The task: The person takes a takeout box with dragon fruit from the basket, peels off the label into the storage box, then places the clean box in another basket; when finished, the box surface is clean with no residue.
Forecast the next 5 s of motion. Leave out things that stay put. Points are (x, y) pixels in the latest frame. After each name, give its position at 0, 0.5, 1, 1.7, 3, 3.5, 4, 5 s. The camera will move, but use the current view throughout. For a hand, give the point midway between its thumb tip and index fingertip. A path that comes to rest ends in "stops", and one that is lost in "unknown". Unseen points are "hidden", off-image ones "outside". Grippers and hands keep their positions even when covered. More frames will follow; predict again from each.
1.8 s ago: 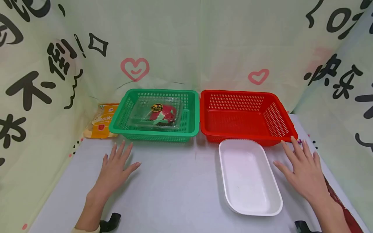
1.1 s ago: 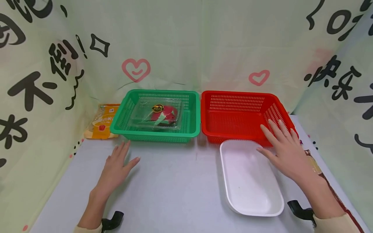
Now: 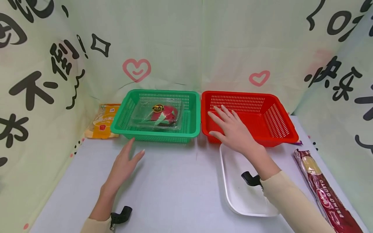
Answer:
clear takeout box with dragon fruit: (157, 113) (157, 113) (157, 113) (157, 113) (157, 113) (156, 114) (161, 107) (172, 111)
round black and gold label sticker: (158, 108) (158, 108) (158, 108) (158, 108) (158, 107) (157, 108) (162, 102) (175, 105)
left hand: (145, 143) (146, 140) (147, 137) (141, 132) (138, 131) stops

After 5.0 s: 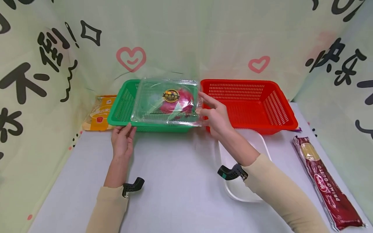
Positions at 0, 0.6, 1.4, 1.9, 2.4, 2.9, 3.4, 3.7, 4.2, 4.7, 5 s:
clear takeout box with dragon fruit: (168, 102) (177, 113) (177, 146) (182, 156) stops
round black and gold label sticker: (171, 96) (180, 108) (180, 140) (182, 151) stops
left hand: (135, 122) (135, 122) (136, 122) (136, 122) (135, 122) (135, 122) (136, 122) (139, 127) (147, 132) (155, 139) (157, 143)
right hand: (203, 99) (214, 111) (216, 140) (217, 153) (213, 154) (211, 154) (216, 153) (218, 148) (215, 140) (203, 139) (194, 138)

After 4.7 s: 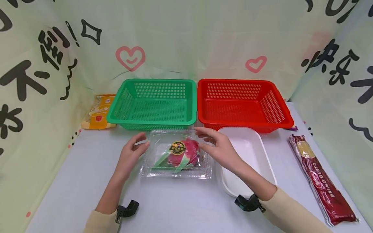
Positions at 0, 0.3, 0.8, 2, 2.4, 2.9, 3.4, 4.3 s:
round black and gold label sticker: (178, 148) (178, 148) (178, 148) (177, 149) (177, 149) (177, 148) (183, 149) (213, 143)
left hand: (153, 137) (156, 141) (159, 143) stops
right hand: (201, 136) (192, 136) (180, 139) (176, 142) (179, 141) (183, 143) (189, 141) (219, 137)

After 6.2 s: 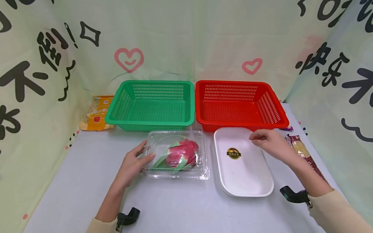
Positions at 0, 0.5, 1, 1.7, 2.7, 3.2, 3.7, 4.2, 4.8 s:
clear takeout box with dragon fruit: (175, 155) (175, 155) (175, 155) (176, 155) (196, 135) (210, 114) (227, 103) (233, 98) (235, 101)
left hand: (157, 146) (157, 146) (156, 147) (156, 146) (171, 122) (184, 107) (200, 97) (210, 91) (216, 95)
right hand: (253, 140) (268, 129) (285, 121) (285, 120) unknown

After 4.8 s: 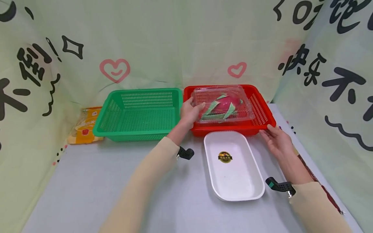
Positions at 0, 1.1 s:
clear takeout box with dragon fruit: (223, 105) (226, 112)
left hand: (203, 99) (212, 107)

